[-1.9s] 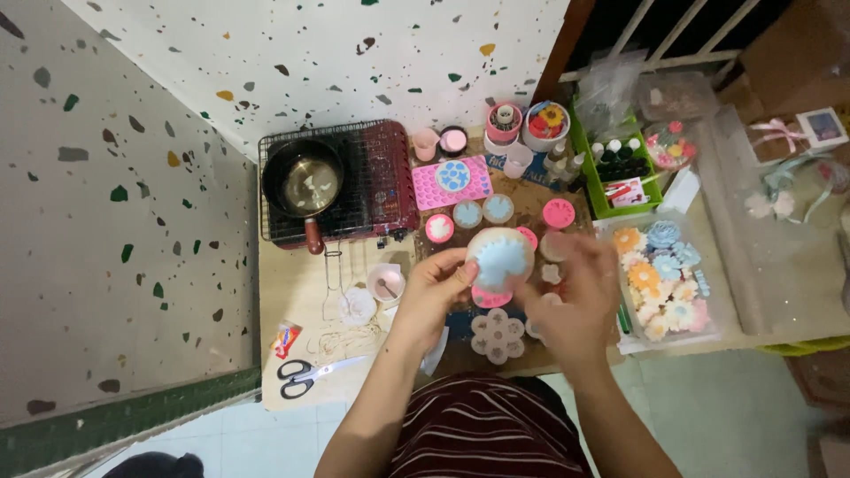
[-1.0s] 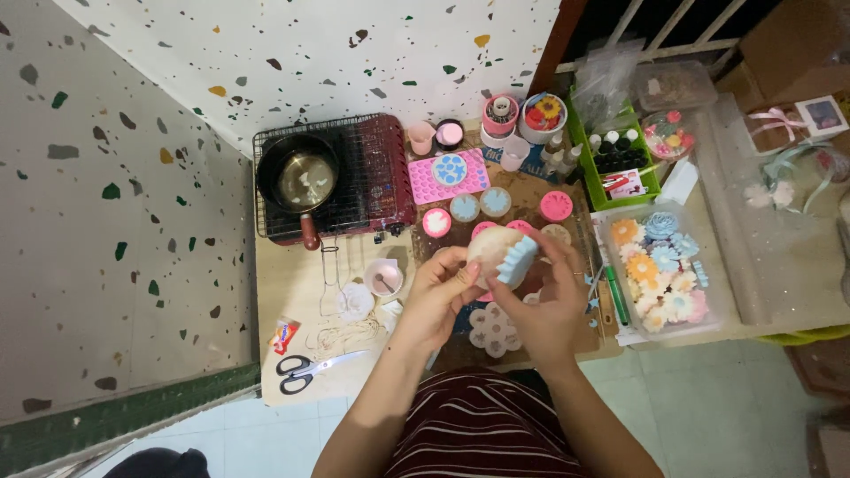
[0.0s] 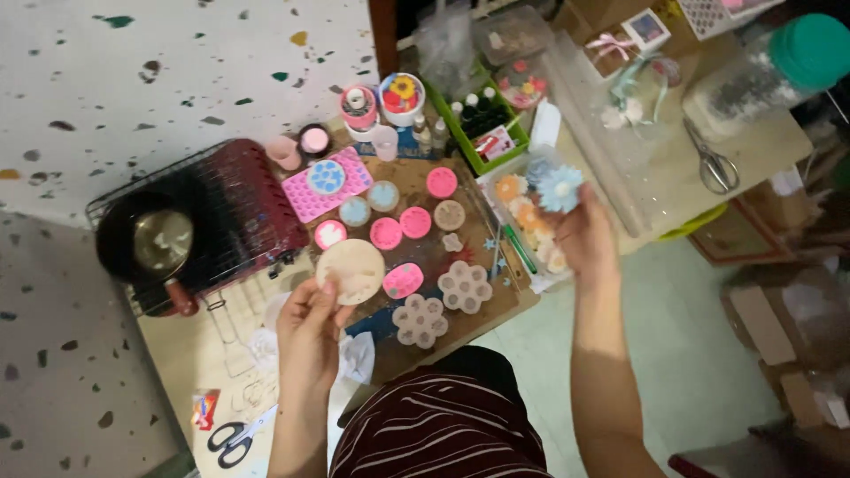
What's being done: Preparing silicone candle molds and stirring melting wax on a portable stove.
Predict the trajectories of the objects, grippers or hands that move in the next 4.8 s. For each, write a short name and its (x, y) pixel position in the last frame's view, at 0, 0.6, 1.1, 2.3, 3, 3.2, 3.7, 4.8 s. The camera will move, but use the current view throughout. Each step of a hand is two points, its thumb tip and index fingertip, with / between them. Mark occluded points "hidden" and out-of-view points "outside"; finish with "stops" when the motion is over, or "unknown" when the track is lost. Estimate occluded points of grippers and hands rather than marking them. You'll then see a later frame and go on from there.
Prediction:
translucent round silicone flower mold: (351, 271) (349, 274) (350, 276) hidden hidden hidden hidden (386, 195)
blue wax flower: (559, 189) (567, 206) hidden hidden hidden hidden hidden hidden
translucent round silicone flower mold: (384, 197) (384, 197) (384, 197) (396, 198) (397, 185) (391, 183) (400, 183) (369, 283)
blue wax flower: (384, 195) (384, 195) (384, 195) (397, 197) (398, 184) (392, 183) (401, 182) (370, 283)
left hand: (325, 288)/(328, 279) (325, 287)/(329, 286) (331, 298)/(329, 290) (306, 298)/(319, 295) (310, 309)/(320, 305) (308, 313)/(318, 307) (312, 302)/(326, 298) (363, 279)/(363, 267)
right hand: (586, 186)/(565, 175) (573, 213)/(579, 213) (427, 247)/(420, 247) (396, 207)/(386, 171) (386, 198)/(405, 166) (385, 195)/(392, 158) (386, 201)/(399, 172) (380, 311)/(375, 244)

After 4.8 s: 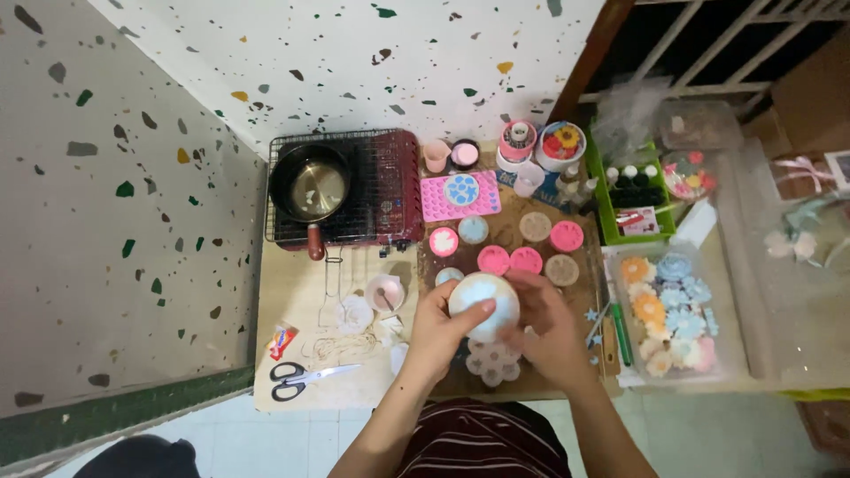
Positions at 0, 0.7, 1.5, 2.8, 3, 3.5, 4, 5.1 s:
translucent round silicone flower mold: (483, 307) (492, 331) (494, 331) (495, 323) (503, 331) (495, 336) (496, 317) (484, 329)
blue wax flower: (483, 307) (491, 328) (497, 330) (492, 325) (500, 333) (491, 340) (493, 321) (485, 334)
left hand: (488, 303)/(489, 291) (501, 350)/(510, 325) (490, 331)/(504, 313) (490, 317)/(501, 307) (496, 334)/(510, 315) (489, 316)/(504, 315) (478, 294)/(491, 298) (485, 305)/(491, 308)
right hand: (495, 341)/(513, 276) (533, 328)/(518, 323) (531, 348)/(519, 340) (516, 353)/(511, 337) (531, 356)/(520, 331) (523, 355)/(515, 342) (504, 344)/(505, 325) (492, 372)/(493, 349)

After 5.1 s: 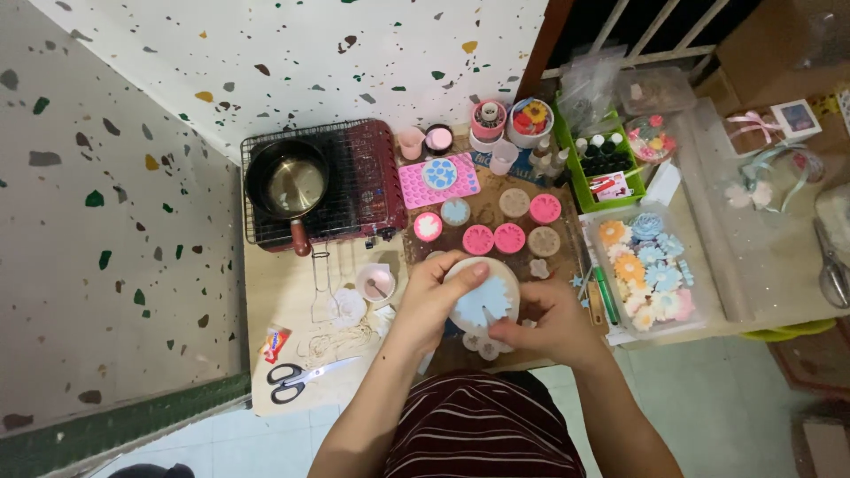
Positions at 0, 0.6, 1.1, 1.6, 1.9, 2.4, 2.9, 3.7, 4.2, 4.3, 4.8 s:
translucent round silicone flower mold: (482, 295) (507, 271) (507, 286) (503, 295) (496, 270) (510, 278) (512, 283) (463, 262) (466, 268) (475, 269) (521, 253)
blue wax flower: (483, 300) (508, 277) (507, 295) (503, 300) (498, 278) (515, 289) (512, 295) (563, 257) (617, 273) (643, 260) hidden
left hand: (482, 268)/(487, 272) (477, 275)/(487, 257) (466, 271)/(485, 262) (463, 274)/(492, 272) (470, 271)/(478, 266) (482, 276)/(494, 265) (479, 272)/(483, 251) (432, 256)/(444, 244) (438, 263)/(445, 255) (445, 264)/(451, 256) (486, 257)/(488, 246)
right hand: (495, 334)/(493, 313) (510, 308)/(506, 294) (553, 267)/(509, 264) (547, 270)/(498, 268) (523, 287)/(551, 245) (486, 302)/(534, 255) (483, 305)/(536, 267) (615, 259)/(559, 241) (638, 271)/(622, 278) (662, 264)/(651, 264) (651, 233)/(659, 234)

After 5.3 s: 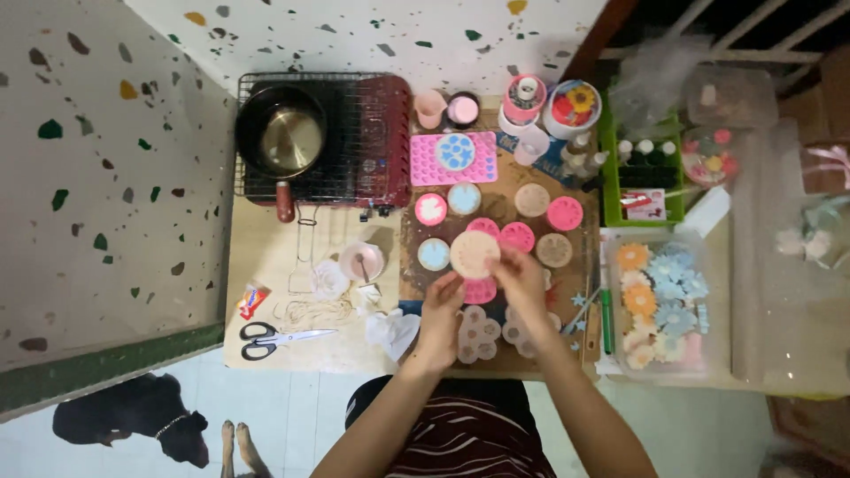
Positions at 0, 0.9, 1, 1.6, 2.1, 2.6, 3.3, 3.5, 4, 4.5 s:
translucent round silicone flower mold: (474, 254) (484, 208) stops
translucent round silicone flower mold: (464, 198) (464, 198) (456, 194) (428, 278) (462, 343) (474, 344) (464, 348) (455, 370) (469, 334) (489, 332)
blue wax flower: (464, 198) (464, 198) (456, 194) (427, 278) (460, 345) (471, 348) (460, 350) (450, 369) (464, 336) (486, 331)
left hand: (459, 287)/(454, 274) (360, 297)/(379, 303) (369, 296)/(386, 301) (444, 279)/(445, 262) (477, 345)/(482, 318) (472, 312)/(488, 309) (455, 299)/(469, 297) (470, 319)/(470, 331) (456, 286)/(475, 301) (458, 278)/(487, 286)
right hand: (490, 261)/(493, 251) (465, 196)/(474, 191) (453, 219)/(474, 180) (447, 297)/(458, 250) (503, 311)/(492, 306) (487, 347)/(487, 323) (480, 361)/(483, 342) (481, 387)/(477, 360) (480, 348)/(482, 331) (487, 354)/(498, 320)

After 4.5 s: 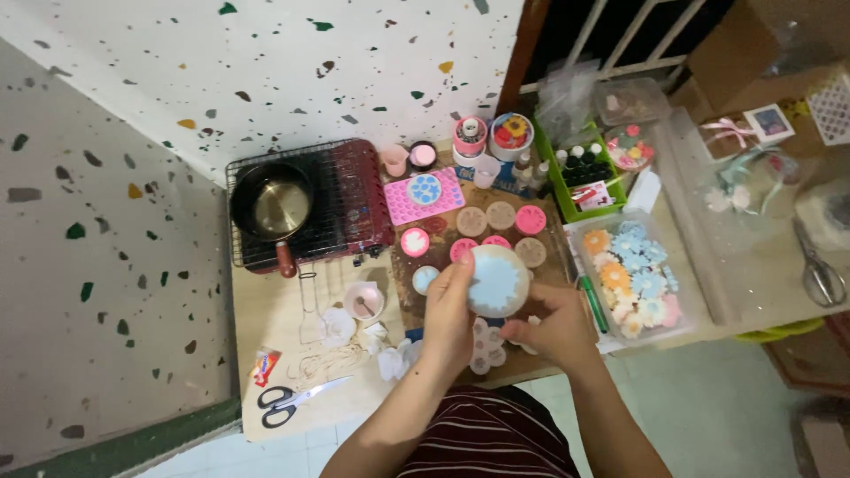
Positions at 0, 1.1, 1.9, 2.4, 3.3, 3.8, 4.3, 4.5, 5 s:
translucent round silicone flower mold: (495, 280) (479, 291) (474, 280) (488, 272) (490, 259) (489, 267) (463, 278) (445, 284) (398, 282)
blue wax flower: (493, 281) (481, 297) (473, 281) (487, 274) (492, 268) (520, 270) (548, 259) (584, 275) hidden
left hand: (459, 258)/(484, 263) (473, 264)/(476, 270) (458, 250)/(470, 245) (453, 259)/(474, 259) (470, 267)/(476, 259) (471, 273)/(478, 266) (431, 281)/(436, 276) (410, 286)/(419, 284) (372, 295)/(378, 295)
right hand: (501, 325)/(502, 296) (490, 327)/(487, 305) (476, 322)/(473, 298) (502, 293)/(494, 267) (468, 293)/(511, 241) (497, 294)/(536, 246) (581, 264)/(552, 249) (604, 280)/(589, 277) (651, 257)/(649, 254)

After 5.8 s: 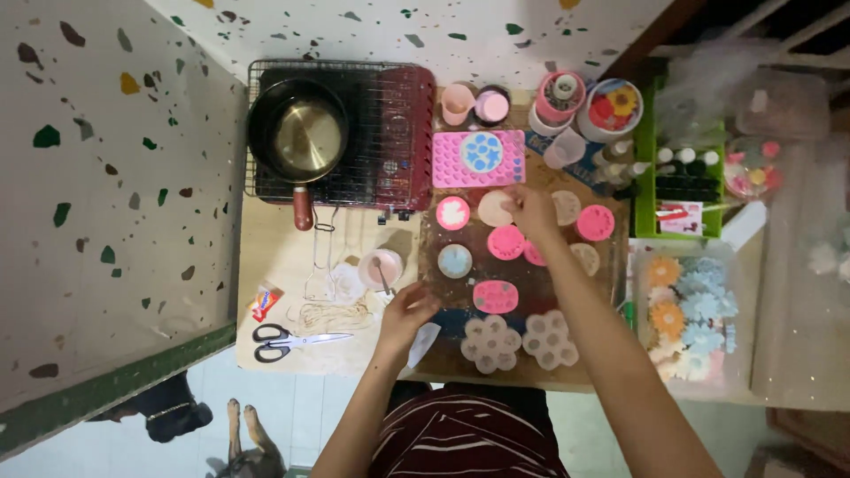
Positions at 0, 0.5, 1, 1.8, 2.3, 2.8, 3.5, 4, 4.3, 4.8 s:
pink round mold with white wax flower: (453, 212) (453, 212) (455, 216) (497, 362) (512, 350) (523, 375) (522, 367) (528, 347) (521, 363) (532, 362)
left hand: (434, 307)/(424, 284) (413, 308)/(407, 292) (413, 279)/(425, 280) (507, 386)/(500, 351) (521, 362)/(524, 339) (518, 354)/(535, 344) (521, 335)/(526, 343) (519, 324)/(536, 329) (512, 333)/(522, 334) (517, 328)/(536, 330)
right hand: (503, 202)/(506, 191) (464, 195)/(472, 178) (454, 234)/(466, 219) (533, 360)/(522, 342) (535, 362)/(538, 345) (552, 386)/(532, 353) (551, 396)/(531, 347) (541, 377)/(540, 333) (524, 384)/(528, 358) (540, 395)/(539, 347)

